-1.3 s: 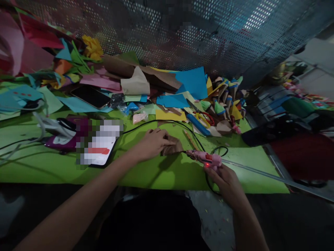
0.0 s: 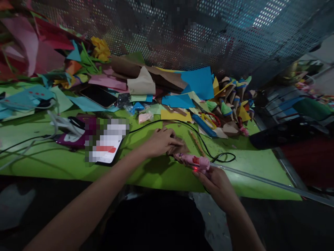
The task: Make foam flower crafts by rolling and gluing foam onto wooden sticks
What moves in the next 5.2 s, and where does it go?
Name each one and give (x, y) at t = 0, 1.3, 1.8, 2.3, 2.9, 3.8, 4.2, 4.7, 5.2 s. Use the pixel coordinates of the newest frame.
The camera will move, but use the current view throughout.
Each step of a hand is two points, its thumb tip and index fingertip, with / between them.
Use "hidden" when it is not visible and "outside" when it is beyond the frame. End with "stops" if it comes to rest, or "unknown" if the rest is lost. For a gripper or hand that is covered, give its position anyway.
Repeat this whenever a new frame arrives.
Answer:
pink hot glue gun: (197, 162) (202, 162) (206, 162) (215, 161) (216, 161) (264, 156) (259, 156) (249, 158) (263, 160)
small brown foam piece: (178, 147) (177, 147) (178, 147) (177, 147) (177, 147) (174, 145) (172, 138) (171, 138) (176, 138)
left hand: (174, 143)/(183, 145) (174, 143)/(183, 145) (173, 144)/(182, 144) (173, 143)/(183, 145) (173, 143)/(183, 145) (174, 142)/(180, 141) (168, 137)/(171, 124) (165, 135)/(165, 130) (170, 131)/(168, 133)
right hand: (194, 169)/(190, 174) (197, 169)/(192, 167) (201, 168)/(195, 166) (211, 168)/(209, 172) (211, 168)/(209, 172) (257, 161)/(244, 159) (252, 159)/(249, 162) (254, 163)/(252, 167) (227, 158)/(224, 152)

